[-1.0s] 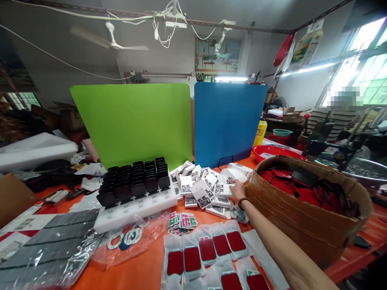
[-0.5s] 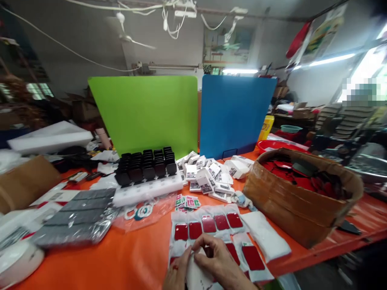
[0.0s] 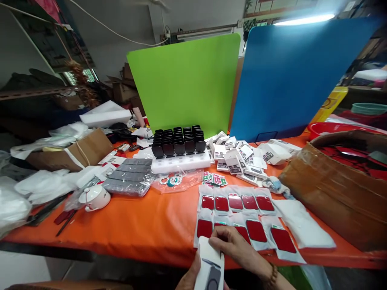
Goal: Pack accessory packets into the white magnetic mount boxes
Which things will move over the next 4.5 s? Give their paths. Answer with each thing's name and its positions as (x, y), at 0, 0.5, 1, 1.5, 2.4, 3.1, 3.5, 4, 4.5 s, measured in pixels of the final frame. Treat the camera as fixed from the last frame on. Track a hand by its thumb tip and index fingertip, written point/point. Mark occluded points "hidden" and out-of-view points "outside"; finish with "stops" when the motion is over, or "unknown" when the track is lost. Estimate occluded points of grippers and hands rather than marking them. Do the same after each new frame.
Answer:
white magnetic mount box: (210, 268) (192, 272) (183, 268) (184, 264) (209, 272) outside outside stops
red pad accessory packet: (204, 229) (204, 229) (204, 229) (200, 227) (207, 232) (209, 265) (213, 272) (217, 273) (216, 274)
right hand: (208, 241)/(216, 252) (208, 212)/(206, 214) (204, 213)/(205, 217) (202, 222)/(196, 213) (206, 226)/(197, 217) (219, 283)/(210, 277) (217, 268)/(217, 275) (227, 278)/(225, 271) (224, 280)/(220, 283)

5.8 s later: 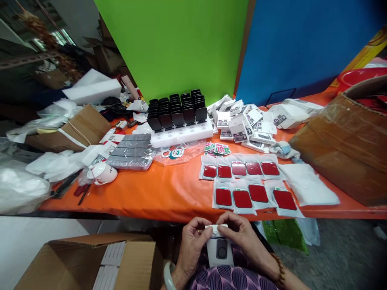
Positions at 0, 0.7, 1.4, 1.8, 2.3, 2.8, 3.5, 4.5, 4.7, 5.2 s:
white magnetic mount box: (220, 247) (220, 252) (183, 199) (158, 189) (156, 194) stops
white magnetic mount box: (240, 127) (240, 127) (240, 127) (236, 125) (216, 145) (189, 205) (190, 222) (195, 222) stops
red pad accessory packet: (223, 197) (223, 197) (223, 197) (223, 197) (223, 197) (223, 197) (223, 197) (215, 205) stops
left hand: (212, 229)/(210, 229) (214, 241)/(210, 237) (186, 199)/(179, 186) (160, 188)/(155, 182) (187, 182)/(178, 173) (179, 199)/(192, 193) (178, 212)/(200, 215) (183, 211)/(202, 216) stops
right hand: (217, 228)/(219, 230) (219, 238)/(218, 236) (203, 188)/(201, 179) (239, 131)/(242, 125) (218, 150)/(222, 151) (199, 198)/(196, 193) (217, 188)/(217, 186) (214, 194)/(211, 189) (216, 199)/(211, 192) (220, 199)/(218, 193)

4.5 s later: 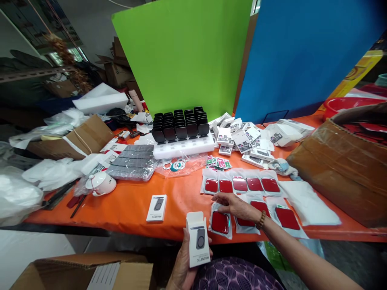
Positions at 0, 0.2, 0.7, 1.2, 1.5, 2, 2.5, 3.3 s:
white magnetic mount box: (198, 240) (198, 239) (198, 241) (217, 251) (224, 255) (228, 269) stops
left hand: (186, 227)/(205, 233) (187, 227)/(205, 233) (186, 229)/(206, 234) (202, 234)/(226, 243) (213, 251)/(236, 254) (230, 268)/(219, 239) (225, 261)/(213, 243) (223, 248)/(218, 248)
right hand: (218, 209)/(214, 203) (219, 214)/(214, 207) (224, 214)/(222, 209) (223, 214)/(212, 204) (224, 222)/(214, 211) (229, 259)/(217, 250) (232, 253)/(230, 244) (227, 247)/(229, 253)

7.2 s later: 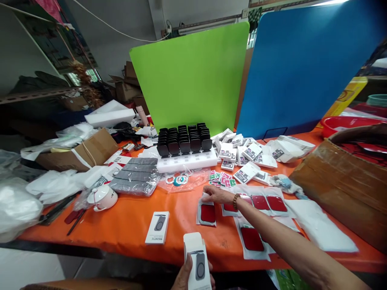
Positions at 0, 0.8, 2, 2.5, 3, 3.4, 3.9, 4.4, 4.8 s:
white magnetic mount box: (198, 264) (213, 274) outside outside outside outside outside outside outside
red pad accessory packet: (207, 212) (227, 226) (232, 267) (234, 270) (239, 277) hidden hidden hidden hidden
left hand: (187, 252)/(210, 268) (207, 257)/(225, 273) outside/(246, 277) (233, 283)/(227, 273) (232, 273)/(230, 283) (233, 271)/(226, 269) (237, 282)/(232, 282) (232, 271)/(228, 275) (234, 289)/(229, 286)
right hand: (204, 201)/(206, 199) (231, 225)/(222, 211) (236, 282)/(232, 269) (237, 266)/(241, 273) (244, 283)/(240, 285) (241, 271)/(247, 272) (245, 280)/(245, 289) (237, 271)/(241, 277) (238, 283)/(239, 286)

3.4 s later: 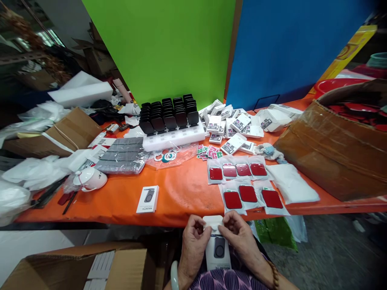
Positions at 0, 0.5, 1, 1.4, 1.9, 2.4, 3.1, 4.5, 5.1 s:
white magnetic mount box: (218, 247) (218, 250) (216, 247) (217, 251) (206, 224) (147, 192) (146, 197) stops
white magnetic mount box: (233, 144) (233, 144) (233, 144) (233, 144) (233, 144) (233, 143) (198, 191) (189, 228) (208, 240)
red pad accessory packet: (215, 173) (215, 173) (215, 173) (215, 173) (215, 173) (215, 173) (215, 173) (207, 187) (209, 205)
left hand: (211, 227)/(206, 226) (214, 234)/(211, 235) (211, 227)/(208, 230) (212, 239)/(209, 238) (212, 234)/(197, 206) (152, 192)/(143, 181) (205, 201)/(189, 182) (180, 210)/(199, 219) (196, 224)/(221, 229)
right hand: (217, 226)/(224, 226) (220, 232)/(220, 239) (215, 226)/(218, 230) (215, 235)/(217, 236) (205, 211)/(208, 214) (234, 143)/(240, 136) (207, 177)/(211, 184) (205, 183)/(198, 178) (206, 201)/(199, 193)

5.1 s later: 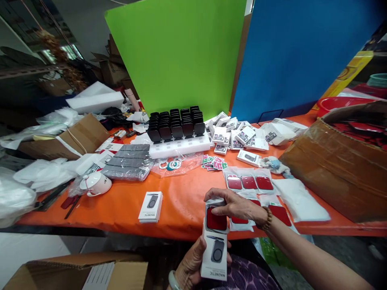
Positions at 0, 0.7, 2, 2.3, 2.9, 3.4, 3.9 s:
white magnetic mount box: (215, 255) (219, 264) (220, 268) (219, 264) (220, 268) (219, 266) (219, 271)
red pad accessory packet: (216, 217) (212, 237) (218, 249) hidden hidden hidden hidden
left hand: (203, 237)/(228, 245) (220, 263)/(228, 244) (214, 251)/(214, 254) (212, 242)/(206, 239) (214, 253)/(209, 254) (212, 244)/(207, 248) (214, 253)/(213, 254)
right hand: (213, 213)/(205, 204) (217, 253)/(207, 244) (222, 256)/(220, 256) (221, 243)/(224, 238) (220, 251)/(224, 259) (215, 244)/(220, 247) (216, 257)/(218, 256)

